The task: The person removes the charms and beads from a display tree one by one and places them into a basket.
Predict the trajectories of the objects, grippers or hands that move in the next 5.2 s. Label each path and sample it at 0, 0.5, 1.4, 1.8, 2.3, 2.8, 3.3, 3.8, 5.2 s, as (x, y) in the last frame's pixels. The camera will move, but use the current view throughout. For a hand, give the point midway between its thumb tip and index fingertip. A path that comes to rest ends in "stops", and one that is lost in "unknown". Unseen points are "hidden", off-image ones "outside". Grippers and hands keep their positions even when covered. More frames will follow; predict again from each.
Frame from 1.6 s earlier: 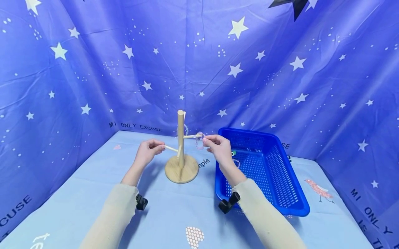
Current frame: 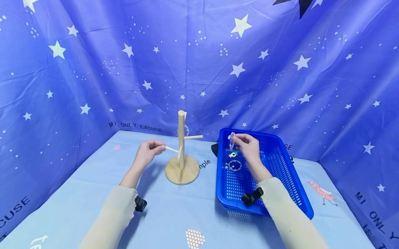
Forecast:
pink-purple bead bracelet: (232, 141) (238, 141) (243, 145) (242, 149) (242, 157) (245, 159) (248, 161) stops
right hand: (237, 137) (243, 137) (249, 141) (248, 145) (248, 149) (252, 154) (256, 154) (253, 150) (242, 140)

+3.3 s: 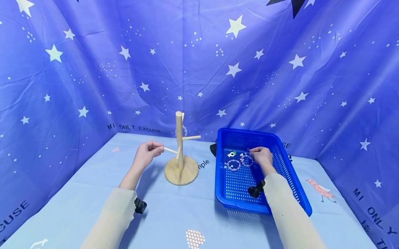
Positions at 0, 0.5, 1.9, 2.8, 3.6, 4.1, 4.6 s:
right hand: (255, 153) (251, 149) (240, 139) (222, 135) (208, 134) (205, 134) (200, 131)

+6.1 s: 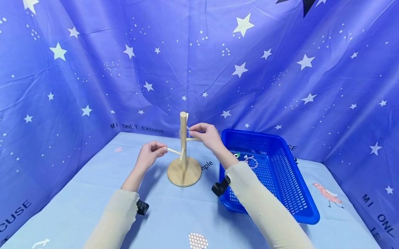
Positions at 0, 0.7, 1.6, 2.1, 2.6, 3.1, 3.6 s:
pale blue clear bead bracelet: (185, 133) (186, 130) (190, 120) (199, 121) (216, 127) (228, 135) (238, 146)
right hand: (192, 131) (192, 126) (195, 114) (207, 115) (223, 121) (238, 129) (248, 141)

